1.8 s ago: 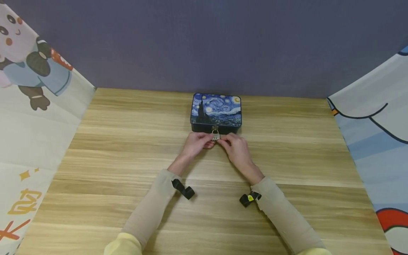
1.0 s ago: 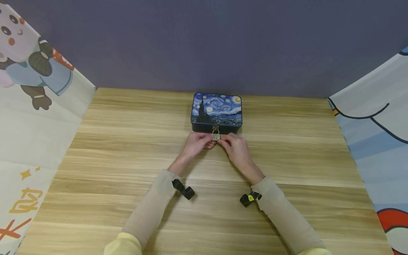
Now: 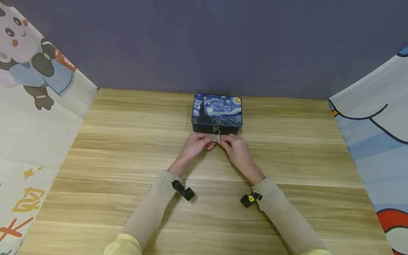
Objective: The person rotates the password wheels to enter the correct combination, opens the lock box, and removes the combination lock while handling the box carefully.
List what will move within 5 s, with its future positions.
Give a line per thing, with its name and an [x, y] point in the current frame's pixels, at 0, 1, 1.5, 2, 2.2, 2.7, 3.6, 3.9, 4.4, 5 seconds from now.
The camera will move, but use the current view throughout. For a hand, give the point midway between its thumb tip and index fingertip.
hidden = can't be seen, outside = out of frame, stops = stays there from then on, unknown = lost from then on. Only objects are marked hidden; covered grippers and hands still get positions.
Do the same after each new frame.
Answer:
right hand: [221, 142] [221, 143] [221, 142] [224, 137] stops

